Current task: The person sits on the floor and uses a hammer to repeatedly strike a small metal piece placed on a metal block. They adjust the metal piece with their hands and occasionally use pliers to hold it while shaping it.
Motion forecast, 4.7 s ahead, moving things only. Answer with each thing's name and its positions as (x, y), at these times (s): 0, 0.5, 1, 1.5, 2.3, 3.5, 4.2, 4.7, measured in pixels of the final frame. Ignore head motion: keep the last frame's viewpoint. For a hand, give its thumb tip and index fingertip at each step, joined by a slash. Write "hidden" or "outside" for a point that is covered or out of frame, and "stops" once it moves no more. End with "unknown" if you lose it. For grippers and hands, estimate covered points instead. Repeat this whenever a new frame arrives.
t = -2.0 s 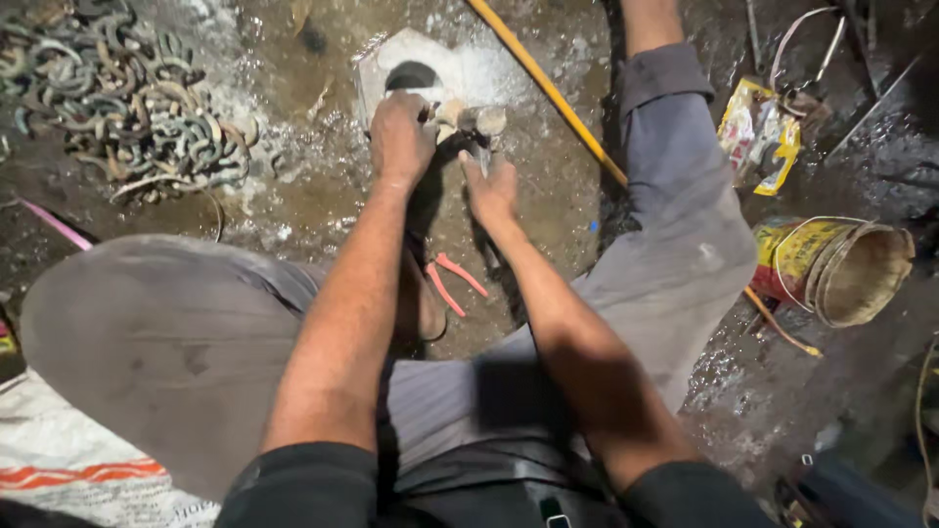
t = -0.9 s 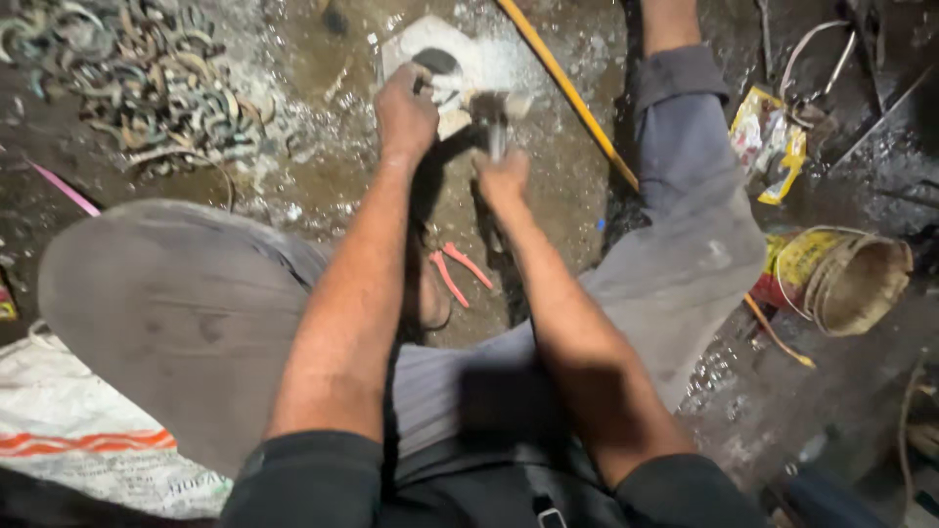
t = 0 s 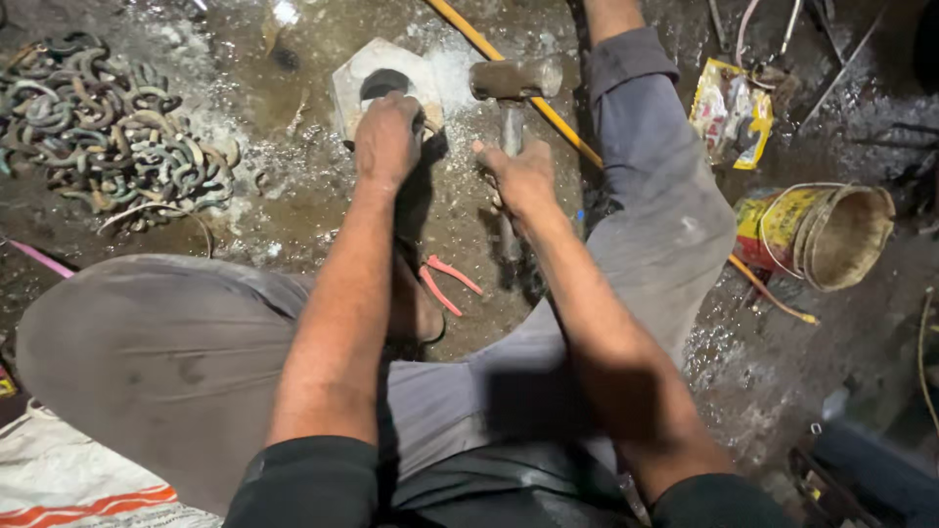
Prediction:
steel-handled hammer: (514, 91) (455, 120) (482, 82) (484, 85) (450, 130) (456, 129) (497, 88) (485, 97)
small curved copper piece: (416, 111) (422, 113) (428, 115) (426, 118) hidden hidden (442, 130) (450, 133)
left hand: (413, 126)/(417, 119) (423, 130)/(412, 116) (422, 121)/(413, 114) (423, 122)/(412, 114) (421, 123)/(412, 114) (417, 124)/(410, 116) (433, 126)/(428, 120) (461, 127)/(463, 106)
right hand: (478, 153)/(496, 164) (447, 164)/(468, 155) (457, 136)/(483, 139) (460, 139)/(482, 144) (453, 170)/(466, 148) (443, 173)/(467, 168) (463, 131)/(476, 133) (457, 151)/(476, 138)

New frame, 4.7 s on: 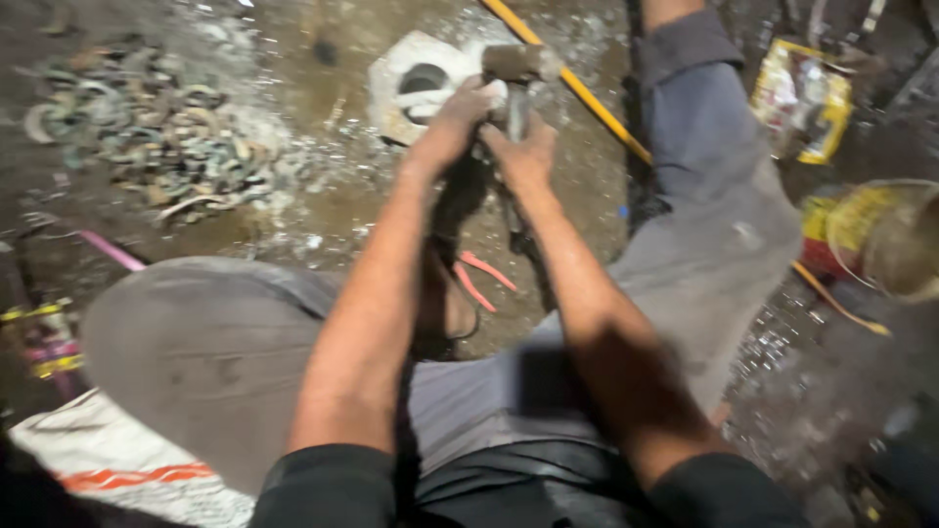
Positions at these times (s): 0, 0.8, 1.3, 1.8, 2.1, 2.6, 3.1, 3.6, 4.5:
steel-handled hammer: (519, 73) (561, 71) (532, 56) (493, 98) (539, 72) (494, 90) (480, 102) (481, 109) (486, 99)
small curved copper piece: (482, 112) (495, 116) (460, 107) (462, 99) (461, 98) (460, 102) (457, 98) (454, 101) (452, 103)
left hand: (493, 106)/(497, 83) (493, 120)/(490, 108) (450, 111)/(445, 100) (449, 103)/(445, 93) (448, 106)/(443, 95) (450, 110)/(441, 100) (452, 111)/(441, 99) (452, 111)/(442, 93) (455, 102)/(443, 93)
right hand: (488, 131)/(509, 118) (510, 113)/(513, 113) (505, 108)/(517, 114) (482, 135)/(498, 135) (506, 109)/(519, 110) (481, 124)/(503, 128) (467, 142)/(490, 149) (477, 138)/(500, 141) (479, 128)/(496, 133)

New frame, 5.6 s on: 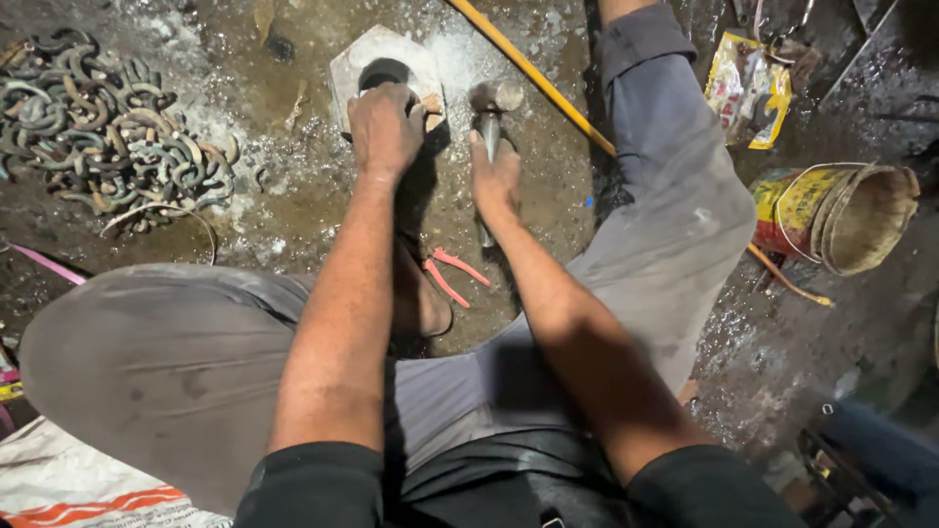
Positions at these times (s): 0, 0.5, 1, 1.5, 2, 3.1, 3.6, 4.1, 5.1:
steel-handled hammer: (493, 107) (454, 183) (454, 183) (454, 183) (456, 151) (476, 110) (463, 113) (476, 105) (495, 116)
small curved copper piece: (428, 104) (461, 93) (439, 98) (428, 96) (418, 94) (427, 110) stops
left hand: (423, 112)/(408, 106) (452, 92)/(456, 102) outside (369, 32)/(363, 10) (414, 90)/(404, 84) (418, 113)/(405, 105) (413, 115)/(408, 107) (423, 120)/(411, 101) (415, 118)/(406, 108)
right hand: (473, 141)/(485, 157) (469, 104)/(474, 87) (435, 86)/(439, 73) (406, 98)/(411, 90) (461, 129)/(477, 142) (458, 135)/(473, 125) (446, 148)/(465, 157) (455, 140)/(468, 151) (460, 135)/(464, 136)

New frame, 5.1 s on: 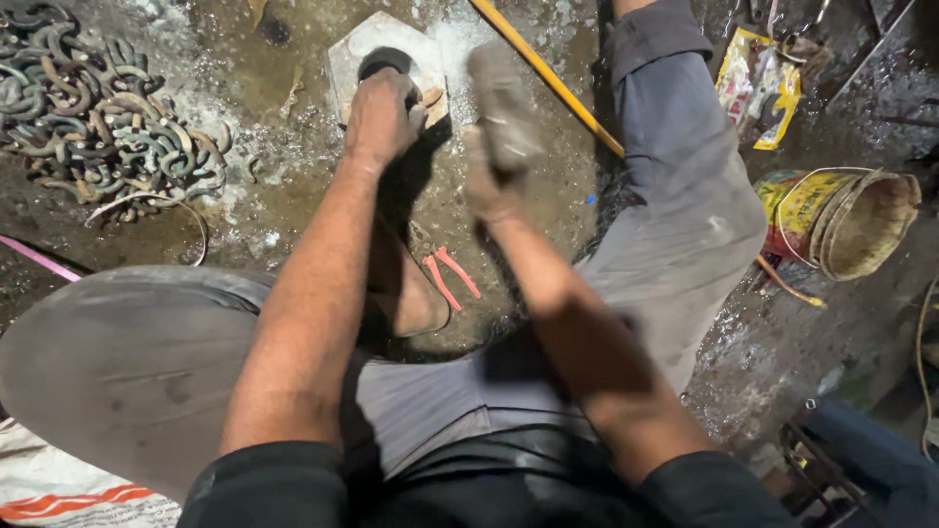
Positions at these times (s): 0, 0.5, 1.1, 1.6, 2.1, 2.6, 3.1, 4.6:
steel-handled hammer: (503, 111) (514, 72) (478, 106) (502, 63) (490, 67) (482, 82) (462, 112) (456, 115)
right hand: (467, 131)/(471, 131) (477, 123)/(487, 114) (448, 131)/(472, 125) (471, 122)/(481, 130) (469, 114)/(487, 122) (461, 116)/(475, 134) (447, 139)/(467, 150) (442, 138)/(461, 140)

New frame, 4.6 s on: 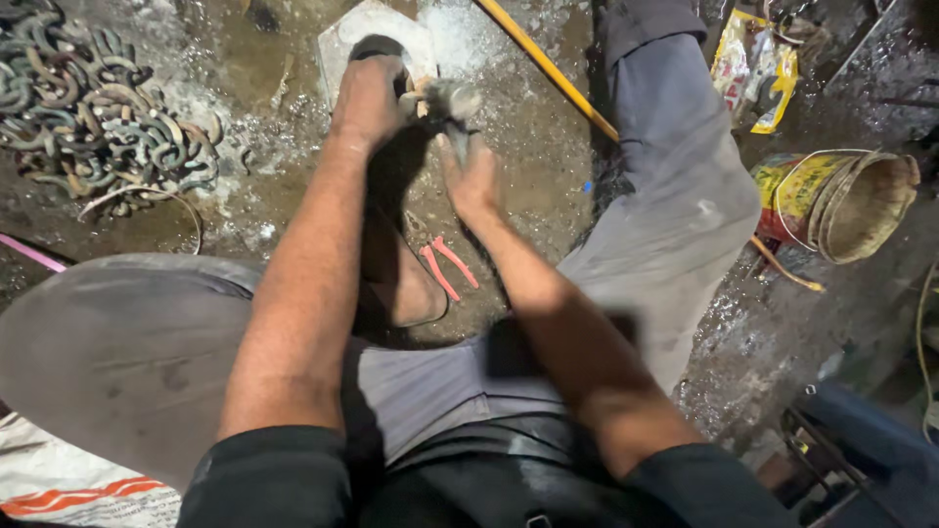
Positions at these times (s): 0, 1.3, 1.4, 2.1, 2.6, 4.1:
steel-handled hammer: (450, 109) (495, 60) (488, 62) (445, 108) (449, 178) (455, 201)
left hand: (409, 99)/(400, 81) (410, 103)/(399, 86) (409, 104)/(398, 87) (409, 106)/(400, 88) (422, 94)/(412, 91) (360, 61)/(341, 38)
right hand: (437, 132)/(456, 134) (471, 109)/(488, 109) (464, 115)/(484, 123) (443, 138)/(458, 133) (461, 128)/(470, 117) (397, 130)/(399, 117)

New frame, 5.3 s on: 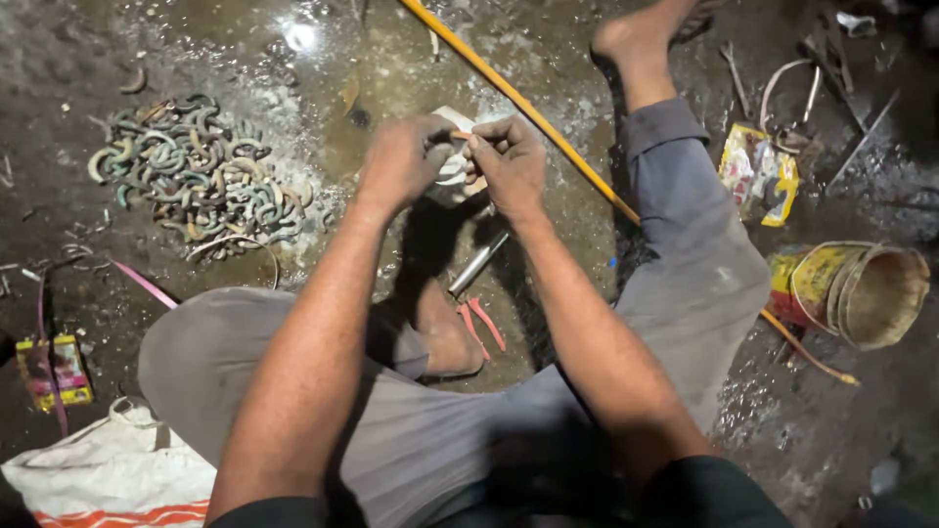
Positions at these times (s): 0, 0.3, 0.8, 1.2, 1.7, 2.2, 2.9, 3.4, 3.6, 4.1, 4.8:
steel-handled hammer: (496, 243) (496, 243) (496, 243) (496, 243) (496, 243) (496, 243) (521, 200) (551, 141) (425, 133) (456, 75) (456, 92)
small curved copper piece: (459, 135) (464, 130) (461, 141) (469, 140) (478, 137) (471, 139) (403, 130) (410, 129) (394, 133) (399, 127) (404, 125)
left hand: (442, 146)/(449, 119) (458, 135)/(462, 131) (461, 144)/(468, 133) (461, 140)/(466, 130) (472, 147)/(476, 126) (458, 140)/(463, 124) (395, 136)/(390, 124) (374, 137)/(375, 120) (376, 135)/(375, 118) (389, 135)/(386, 129) (386, 129)/(387, 121)
right hand: (472, 138)/(477, 134) (509, 139)/(503, 142) (480, 227)/(498, 232) (488, 150)/(495, 144) (477, 146)/(489, 135) (483, 148)/(489, 140) (498, 214)/(515, 227) (479, 185)/(485, 171) (425, 165)/(441, 169) (449, 132)/(450, 131) (450, 151)/(456, 145)

